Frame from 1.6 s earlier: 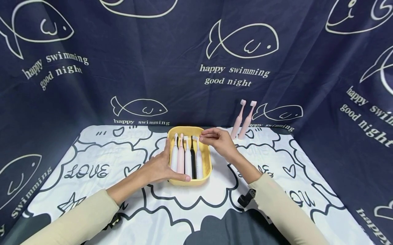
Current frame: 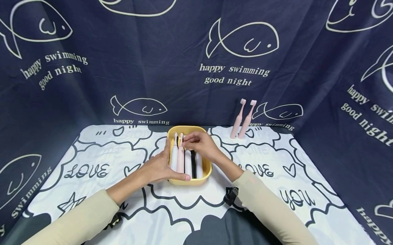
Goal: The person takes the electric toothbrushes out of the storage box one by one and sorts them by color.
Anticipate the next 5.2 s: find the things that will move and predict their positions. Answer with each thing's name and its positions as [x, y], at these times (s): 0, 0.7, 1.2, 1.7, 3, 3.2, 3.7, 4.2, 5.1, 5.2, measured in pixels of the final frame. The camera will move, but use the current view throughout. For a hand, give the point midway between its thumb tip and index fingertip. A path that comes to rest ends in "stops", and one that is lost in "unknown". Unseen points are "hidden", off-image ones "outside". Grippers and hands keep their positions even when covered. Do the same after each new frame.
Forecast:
pink electric toothbrush: [181, 157] [181, 157] [181, 157] [180, 154] [184, 148] [184, 148] [184, 146] [188, 143] [197, 142] [198, 142]
right hand: [186, 143] [182, 148] [182, 150] [183, 146] [189, 137] [189, 136] [191, 135] [196, 132] [205, 133] [206, 133]

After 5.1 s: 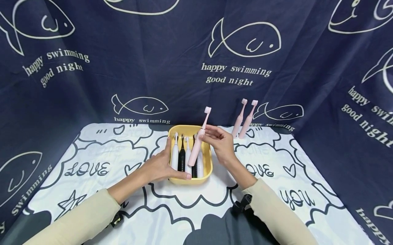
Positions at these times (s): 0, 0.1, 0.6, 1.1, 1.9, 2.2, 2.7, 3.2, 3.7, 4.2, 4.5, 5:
pink electric toothbrush: [198, 141] [199, 141] [206, 137] [213, 133] [225, 126] [228, 127] [234, 129] [238, 129] [243, 129] [244, 128] stops
right hand: [206, 132] [207, 132] [214, 129] [222, 124] [234, 121] [237, 121] [243, 124] [246, 124] [250, 124] stops

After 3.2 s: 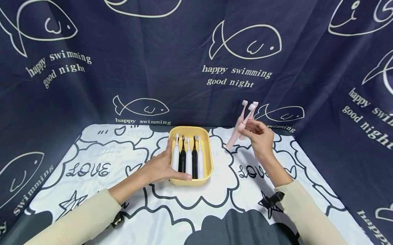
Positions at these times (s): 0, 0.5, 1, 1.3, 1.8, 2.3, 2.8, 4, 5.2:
pink electric toothbrush: [239, 130] [243, 130] [245, 129] stops
right hand: [247, 125] [250, 125] [251, 124] [252, 123] [252, 124] [251, 127] [251, 130] [242, 142] [226, 145]

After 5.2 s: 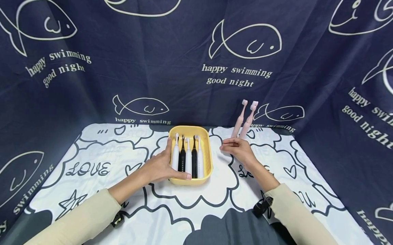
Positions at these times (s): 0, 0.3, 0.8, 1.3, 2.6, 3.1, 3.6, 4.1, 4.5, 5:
right hand: [226, 145] [223, 146] [218, 146] [214, 142] [204, 143] [195, 146] [194, 146] [197, 151] stops

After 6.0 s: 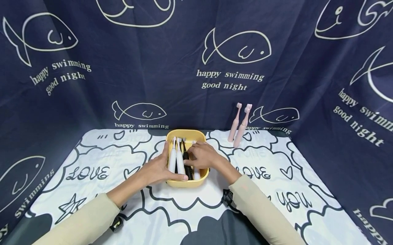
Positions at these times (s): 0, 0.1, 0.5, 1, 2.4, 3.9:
black electric toothbrush: [187, 162] [187, 162] [186, 161] [185, 159] [192, 152] [208, 145]
right hand: [190, 158] [190, 159] [189, 158] [187, 155] [197, 150] [213, 145]

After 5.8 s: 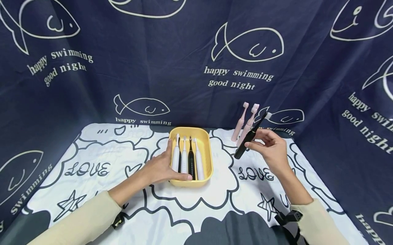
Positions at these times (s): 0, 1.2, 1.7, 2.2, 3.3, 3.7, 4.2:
black electric toothbrush: [249, 138] [265, 134] [266, 133] [266, 131] [272, 127] stops
right hand: [254, 140] [270, 134] [271, 133] [272, 130] [278, 127] stops

